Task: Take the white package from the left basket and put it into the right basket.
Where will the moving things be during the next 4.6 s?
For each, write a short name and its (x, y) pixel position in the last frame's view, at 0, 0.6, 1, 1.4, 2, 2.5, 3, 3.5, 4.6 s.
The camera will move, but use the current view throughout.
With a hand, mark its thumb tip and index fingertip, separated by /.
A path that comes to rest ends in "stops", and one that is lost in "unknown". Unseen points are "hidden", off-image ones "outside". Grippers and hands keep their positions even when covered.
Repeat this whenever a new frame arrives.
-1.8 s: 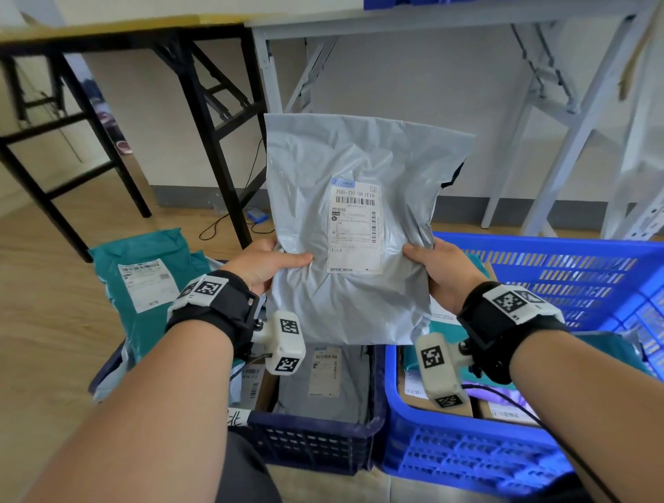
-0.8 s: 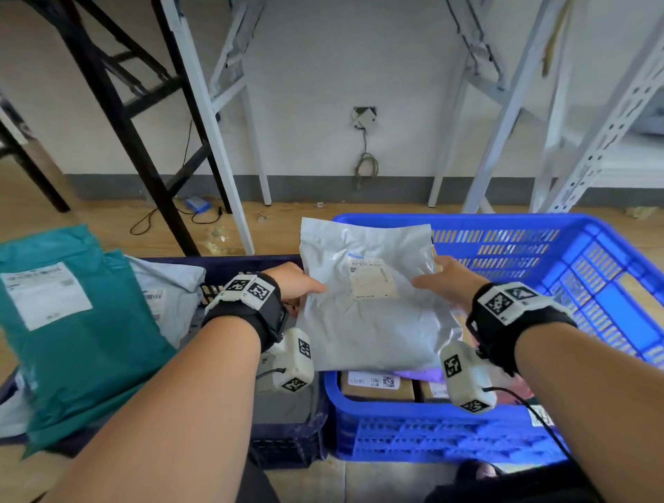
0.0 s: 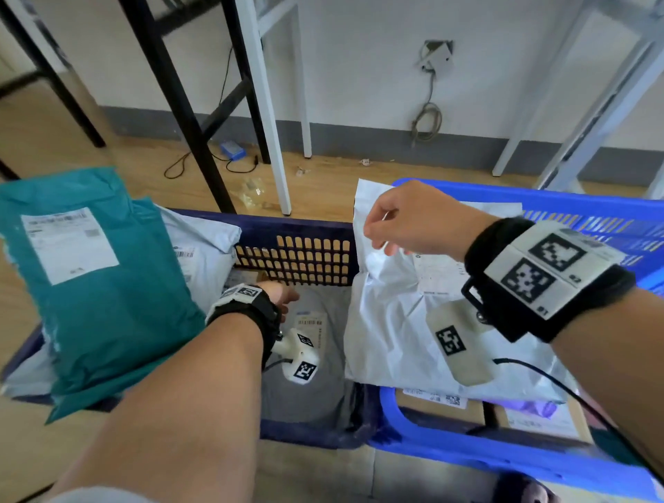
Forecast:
light gray mailer bag: (306, 353) (306, 353) (306, 353) (317, 343) (248, 309) (215, 285) (239, 249) (238, 227) (300, 297)
left hand: (299, 298)/(294, 305) (302, 334)/(288, 335) (310, 342)/(297, 343) (322, 329)/(300, 324) (248, 263)/(228, 263) (172, 241)/(193, 216) (159, 208)/(135, 168) (193, 222)/(180, 186) (284, 284)/(273, 257)
right hand: (368, 225)/(366, 234) (377, 257)/(382, 263) (380, 254)/(384, 262) (379, 255)/(383, 261) (364, 241)/(366, 248) (291, 264)/(313, 242) (321, 235)/(324, 218) (327, 220)/(325, 201) (334, 225)/(332, 230)

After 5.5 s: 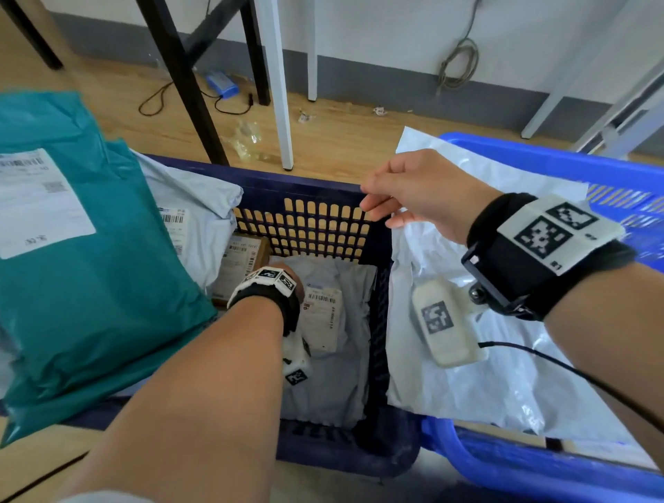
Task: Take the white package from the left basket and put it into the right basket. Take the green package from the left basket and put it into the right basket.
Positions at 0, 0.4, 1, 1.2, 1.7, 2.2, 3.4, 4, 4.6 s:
light gray mailer bag: (324, 337) (312, 354) (312, 354) (312, 354) (312, 354) (312, 354) (312, 354) hidden hidden
white mailer bag: (189, 228) (189, 228) (189, 228) (189, 228) (189, 228) (186, 228) (249, 268) (289, 308) (295, 321)
green mailer bag: (67, 254) (67, 254) (67, 254) (67, 254) (96, 247) (111, 274) (38, 256) (70, 247) (124, 254)
left hand: (303, 306)/(285, 289) (321, 302)/(315, 305) (183, 215)/(180, 215) (78, 216)/(21, 202) (92, 246)/(47, 251) (102, 256)/(107, 242) (21, 257)/(15, 249) (60, 250)/(45, 245) (118, 253)/(121, 251)
right hand: (366, 182)/(361, 189) (366, 192)/(362, 198) (308, 203)/(299, 208) (294, 221)/(287, 228) (211, 264)/(223, 265) (208, 254)/(214, 267) (307, 236)/(323, 234) (321, 301)/(334, 295) (301, 326)/(312, 318)

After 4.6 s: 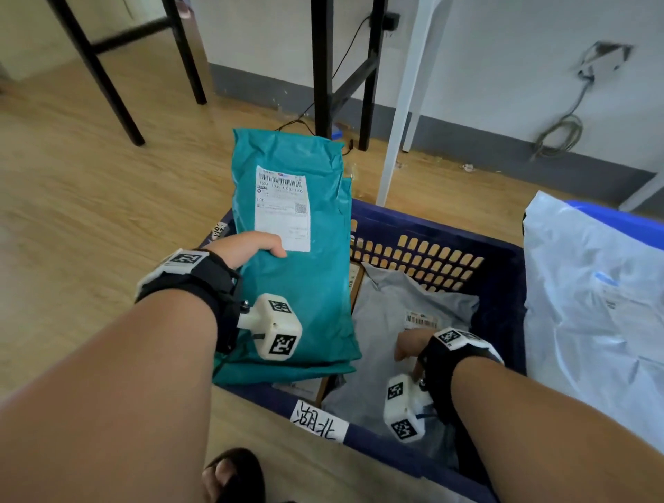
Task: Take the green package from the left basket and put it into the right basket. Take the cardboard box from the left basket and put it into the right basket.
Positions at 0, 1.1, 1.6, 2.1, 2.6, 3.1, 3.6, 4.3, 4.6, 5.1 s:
white mailer bag: (399, 347) (356, 371) stops
green mailer bag: (288, 259) (346, 267) (404, 349) (409, 353) hidden hidden hidden hidden hidden hidden
green mailer bag with yellow-marked label: hidden hidden (305, 278) (321, 289) (418, 346) (419, 355) (412, 354) (408, 377) stops
cardboard box with white label: hidden (285, 234) (285, 234) (285, 234) (285, 234) (285, 234) (285, 234) (285, 234) (294, 238) (308, 233)
left hand: (287, 257)/(290, 256) (304, 252)/(302, 256) (299, 246)/(278, 252) (319, 257)/(299, 260) (349, 268)/(347, 273) (328, 270)/(332, 274) (318, 274)/(311, 277) (254, 252)/(249, 249) (262, 249)/(248, 229) (281, 224)/(275, 235)
right hand: (400, 354)/(405, 349) (375, 261)/(370, 263) (425, 323)/(429, 327) (412, 327)/(418, 332) (445, 307)/(447, 315) (416, 346)/(428, 339) (404, 344)/(421, 336) (317, 267)/(315, 264) (303, 263)/(303, 263) (322, 252)/(316, 254)

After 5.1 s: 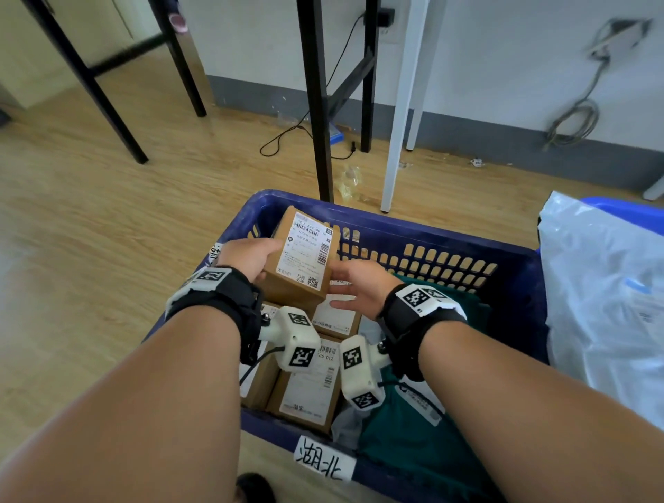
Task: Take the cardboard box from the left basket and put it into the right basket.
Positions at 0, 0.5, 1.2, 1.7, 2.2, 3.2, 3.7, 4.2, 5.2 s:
cardboard box with white label: (303, 256) (297, 253) (318, 247) (408, 265) (414, 269) (472, 347) stops
cardboard box with red-marked label: (257, 358) (257, 358) (257, 358) (257, 358) (257, 358) (257, 358) (247, 338) (243, 340) (394, 311)
left hand: (279, 240)/(273, 253) (278, 242)/(264, 251) (294, 243)/(300, 245) (350, 248)/(348, 247) (368, 255)/(369, 260) (373, 298)/(372, 296) (252, 298)/(237, 297) (242, 313)/(226, 308) (359, 258)/(351, 261)
right hand: (324, 269)/(317, 269) (321, 260)/(322, 261) (358, 232)/(350, 252) (432, 239)/(418, 248) (440, 247)/(426, 255) (449, 262)/(447, 259) (314, 301)/(311, 306) (297, 333)/(292, 336) (413, 267)/(405, 270)

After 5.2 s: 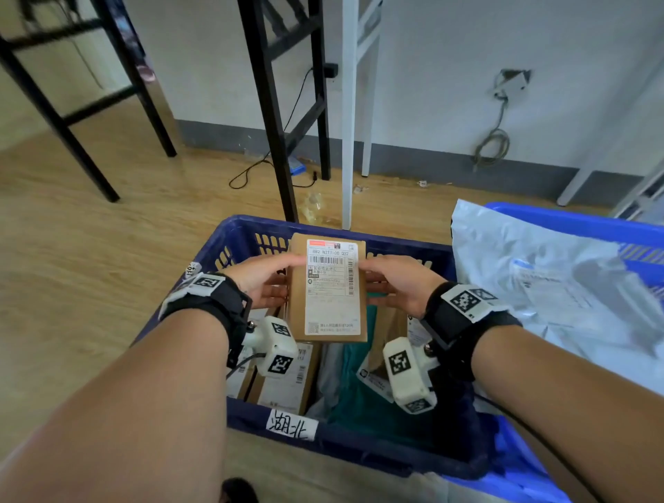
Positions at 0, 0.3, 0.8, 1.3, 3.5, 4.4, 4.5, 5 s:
cardboard box with red-marked label: (329, 287) (337, 285) (364, 289) (414, 293) (425, 302) stops
flat cardboard box: (284, 379) (284, 379) (284, 379) hidden (297, 364) (340, 274) (347, 264) (359, 261)
left hand: (311, 260)/(307, 266) (316, 258)/(316, 261) (349, 252)/(331, 273) (396, 262)/(380, 276) (273, 336)/(272, 336) (308, 245)/(307, 230) (310, 235)/(310, 223) (325, 225)/(327, 218)
right hand: (354, 264)/(350, 268) (363, 258)/(361, 261) (391, 242)/(396, 229) (427, 244)/(414, 243) (313, 335)/(316, 337) (368, 246)/(362, 243) (374, 245)/(364, 241) (386, 242)/(377, 241)

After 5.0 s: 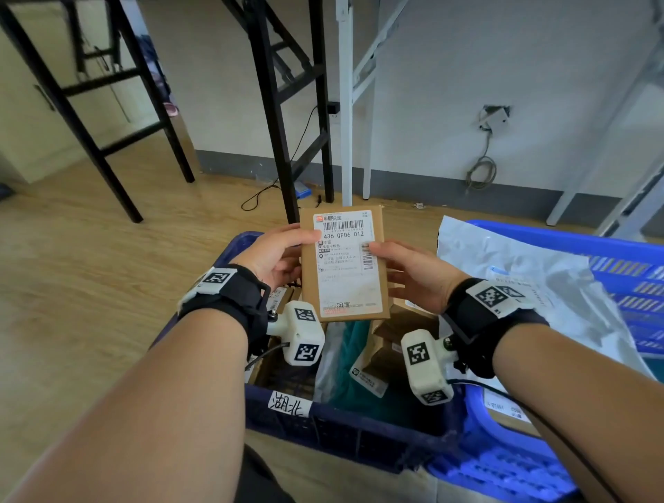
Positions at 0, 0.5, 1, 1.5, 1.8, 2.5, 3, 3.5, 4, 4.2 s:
flat cardboard box: (345, 263) (393, 220) (601, 238) outside outside hidden hidden hidden hidden hidden
small cardboard box: hidden hidden hidden hidden hidden hidden (262, 347) (252, 357) (300, 388) (304, 380)
left hand: (318, 234)/(320, 229) (366, 182)/(363, 188) (568, 211)/(555, 213) (579, 242)/(569, 242) (564, 245)/(555, 244) (422, 248)/(415, 238) (263, 285)/(254, 291) (258, 332)/(239, 324) (291, 378)/(277, 380) (302, 371)/(294, 370)
right hand: (367, 248)/(362, 248) (414, 221)/(403, 214) (634, 237)/(607, 237) outside outside (483, 268)/(491, 248) (341, 277)/(346, 257) (303, 315)/(305, 298) (311, 330)/(312, 320) (317, 332)/(318, 322)

